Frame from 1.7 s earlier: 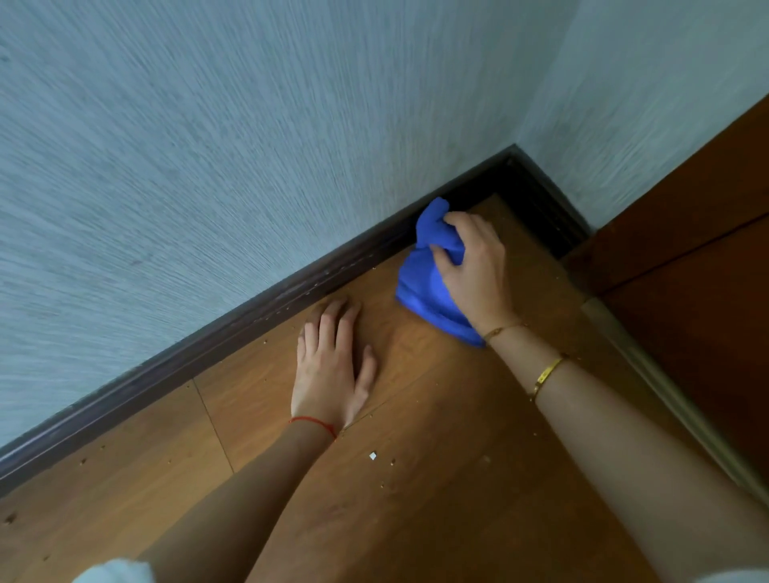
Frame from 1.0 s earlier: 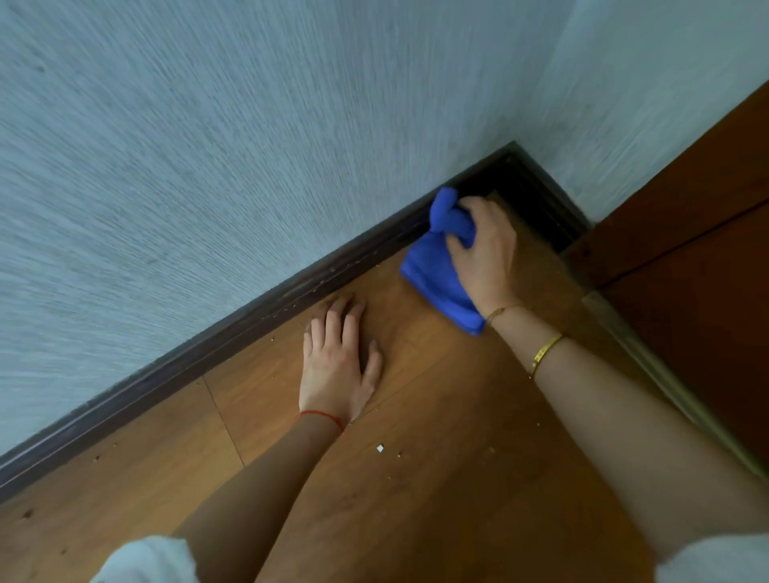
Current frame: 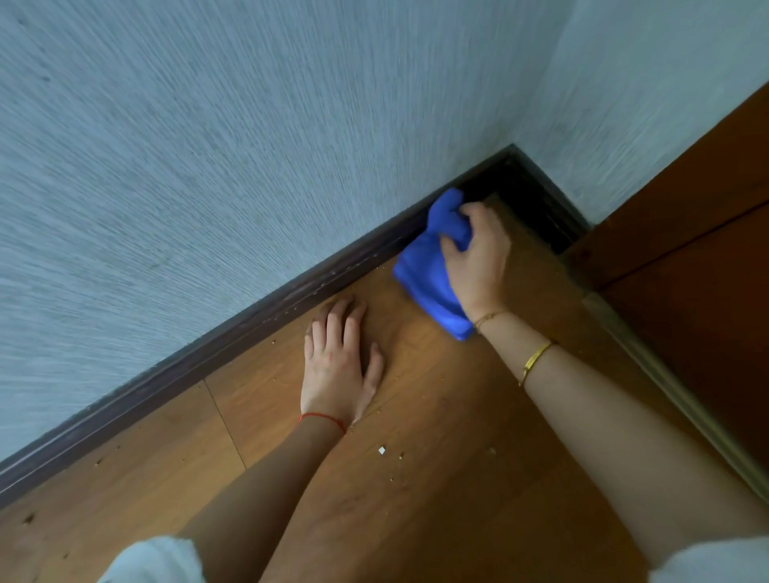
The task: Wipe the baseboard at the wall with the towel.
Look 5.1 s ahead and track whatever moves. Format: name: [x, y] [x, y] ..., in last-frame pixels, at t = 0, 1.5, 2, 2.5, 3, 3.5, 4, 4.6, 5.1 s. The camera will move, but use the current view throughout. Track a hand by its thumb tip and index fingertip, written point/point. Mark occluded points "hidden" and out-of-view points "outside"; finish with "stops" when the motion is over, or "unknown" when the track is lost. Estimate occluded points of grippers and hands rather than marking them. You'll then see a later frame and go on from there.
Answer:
blue towel: [430, 268] [530, 362] outside hidden hidden hidden hidden outside outside
left hand: [373, 345]/[356, 308] [394, 360]/[395, 337] [583, 492]/[571, 463] outside unknown
right hand: [450, 236]/[457, 225] [544, 342]/[555, 301] outside unknown

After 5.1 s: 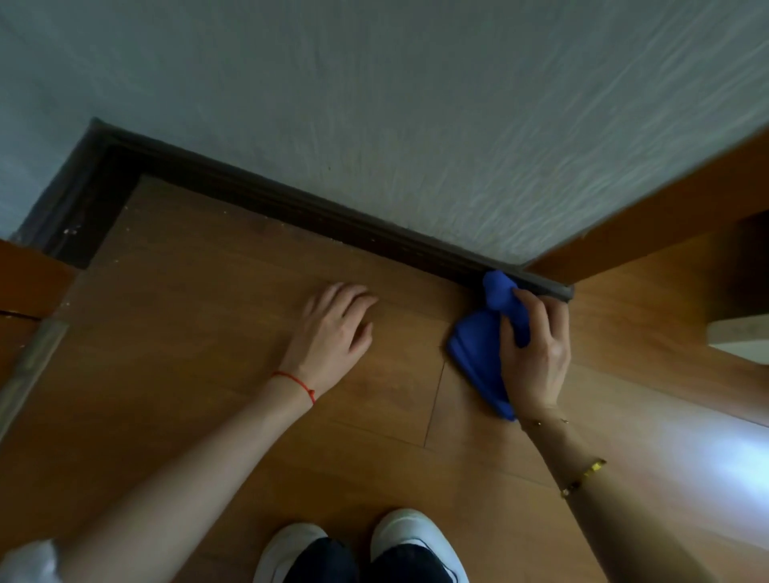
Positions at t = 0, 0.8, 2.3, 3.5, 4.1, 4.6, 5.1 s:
blue towel: [484, 343] [465, 334] [451, 333] [405, 317] [395, 314] [346, 297] [336, 295]
left hand: [365, 325]/[368, 302] [365, 334]/[370, 303] [363, 338]/[369, 303] [320, 330]/[316, 293] [317, 331]/[314, 291] [316, 328]/[309, 291] [316, 329]/[306, 287]
right hand: [513, 321]/[521, 295] [492, 304]/[511, 288] [475, 304]/[493, 289] [422, 285]/[437, 273] [423, 282]/[438, 272] [363, 261]/[376, 248] [353, 256]/[366, 245]

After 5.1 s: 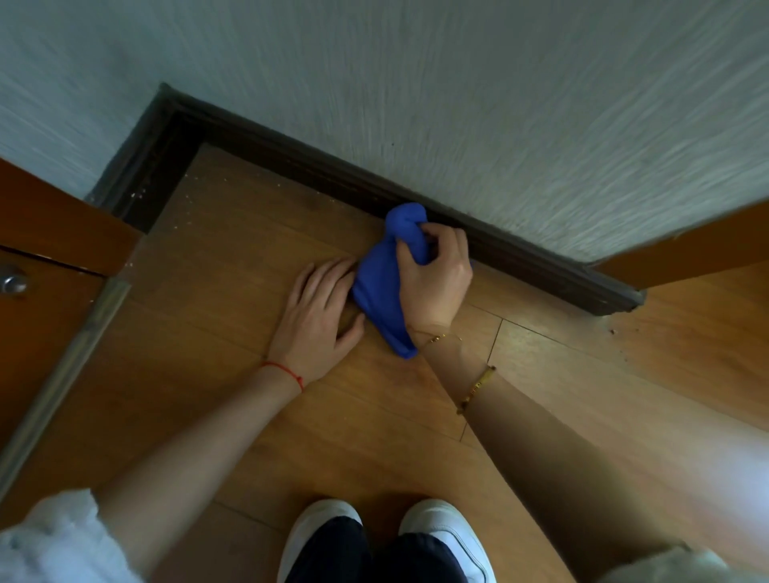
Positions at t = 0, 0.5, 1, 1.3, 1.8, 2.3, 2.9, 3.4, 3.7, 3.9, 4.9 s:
blue towel: [384, 279] [392, 286] [494, 327] [488, 323] [502, 327] [440, 298] [387, 283] [335, 255] [364, 270] [306, 242] [312, 245]
left hand: [361, 311]/[354, 269] [345, 316]/[340, 274] [359, 320]/[356, 280] [359, 322]/[355, 281] [359, 322]/[354, 281] [345, 317]/[340, 279] [271, 315]/[262, 277] [262, 309]/[254, 271] stops
right hand: [405, 241]/[419, 230] [418, 246]/[434, 237] [528, 300]/[549, 291] [526, 297]/[544, 285] [545, 301]/[565, 292] [468, 269]/[485, 259] [415, 241]/[432, 229] [360, 214]/[376, 205] [387, 225]/[403, 218] [326, 198]/[342, 188] [330, 201]/[346, 192]

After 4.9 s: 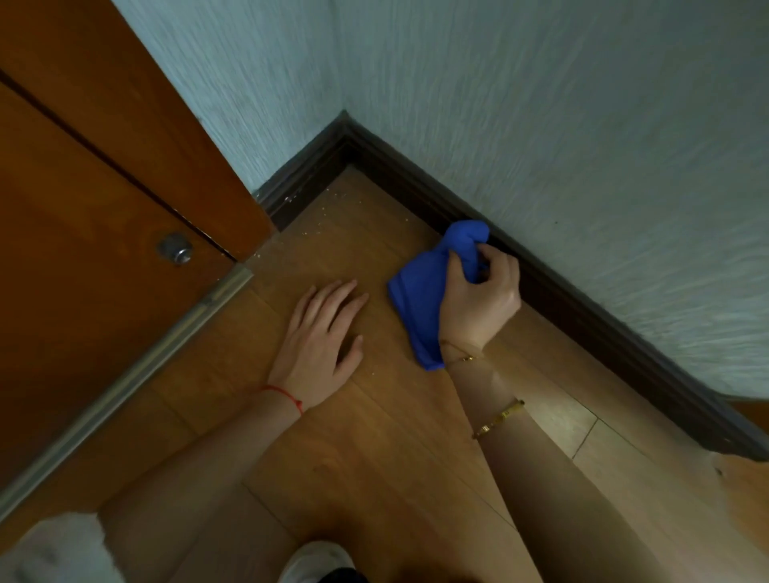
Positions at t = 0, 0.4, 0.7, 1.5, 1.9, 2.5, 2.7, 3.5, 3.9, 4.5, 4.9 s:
blue towel: [427, 290] [366, 239] [334, 214] [314, 231] [313, 235] [305, 232] [299, 256] [313, 219] [318, 222] [305, 238] [311, 232]
left hand: [360, 334]/[362, 296] [309, 321]/[304, 283] [300, 322]/[295, 282] [276, 337]/[271, 303] [270, 336]/[260, 298] stops
right hand: [459, 255]/[476, 250] [394, 200]/[408, 195] [354, 173]/[367, 162] [326, 195]/[330, 176] [326, 198]/[326, 176] [313, 201]/[321, 178] [304, 226]/[301, 201] [322, 182]/[332, 162] [331, 189]/[334, 166] [312, 202]/[317, 179] [314, 198]/[317, 176]

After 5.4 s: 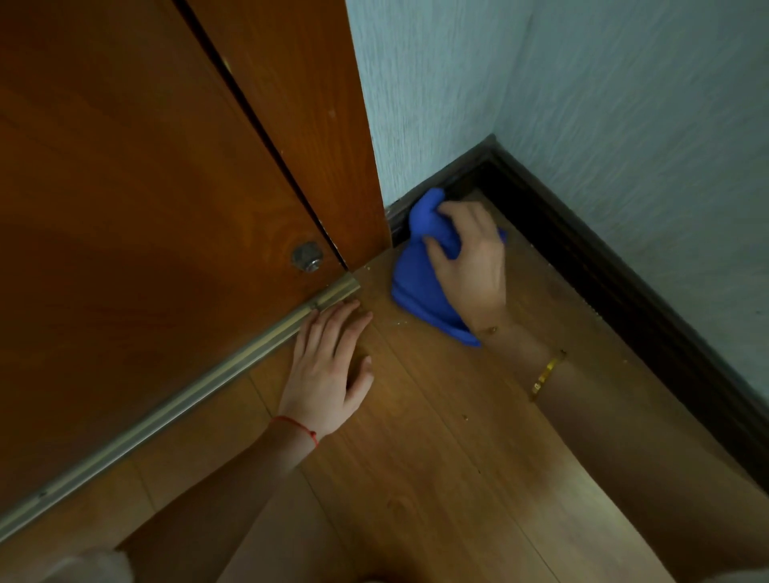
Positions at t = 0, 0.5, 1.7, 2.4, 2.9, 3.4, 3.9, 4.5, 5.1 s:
blue towel: [418, 270] [404, 284] [428, 260] [430, 290] [558, 354] [588, 383] [659, 462] [732, 544] [753, 563]
left hand: [367, 356]/[364, 315] [366, 357]/[364, 314] [366, 356]/[364, 315] [368, 358]/[365, 316] [465, 396]/[471, 349] [469, 397]/[474, 352] [482, 415]/[489, 369] [524, 443]/[534, 396] [525, 445]/[532, 396]
right hand: [432, 235]/[439, 210] [417, 251]/[420, 227] [447, 222]/[454, 203] [446, 256]/[455, 229] [609, 322]/[645, 319] [643, 361]/[675, 357] [728, 450]/outside outside outside

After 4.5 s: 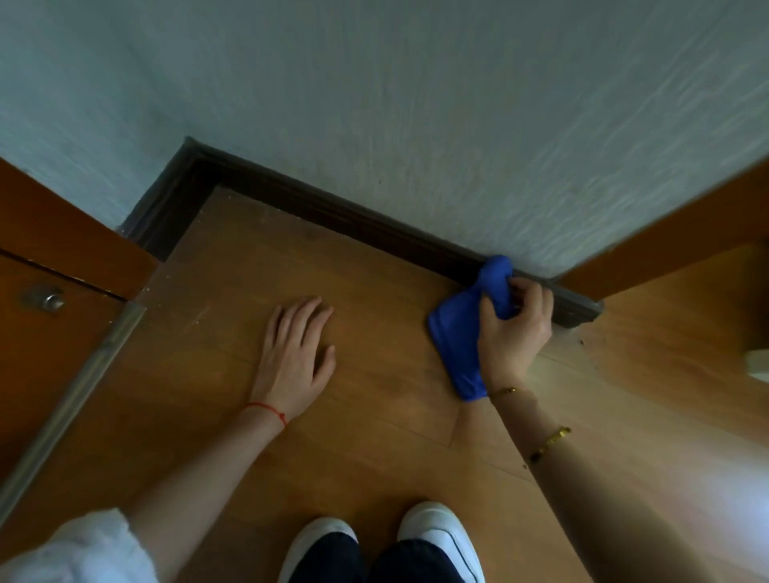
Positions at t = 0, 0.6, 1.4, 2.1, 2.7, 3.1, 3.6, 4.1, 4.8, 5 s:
blue towel: [463, 326] [474, 329] [491, 336] [510, 344] [476, 330] [406, 301] [338, 273] [456, 326] [530, 355] [535, 360]
left hand: [330, 345]/[327, 311] [331, 347]/[326, 312] [331, 347]/[326, 312] [330, 348]/[326, 313] [329, 347]/[324, 314] [290, 341]/[278, 309] [287, 341]/[276, 308] [287, 341]/[278, 309] [310, 349]/[300, 315] [332, 351]/[326, 317]
right hand: [488, 300]/[505, 286] [497, 304]/[515, 288] [523, 313]/[541, 301] [538, 322]/[558, 307] [500, 307]/[522, 290] [424, 273]/[440, 253] [352, 246]/[364, 225] [480, 298]/[495, 279] [560, 333]/[580, 316] [567, 338]/[585, 321]

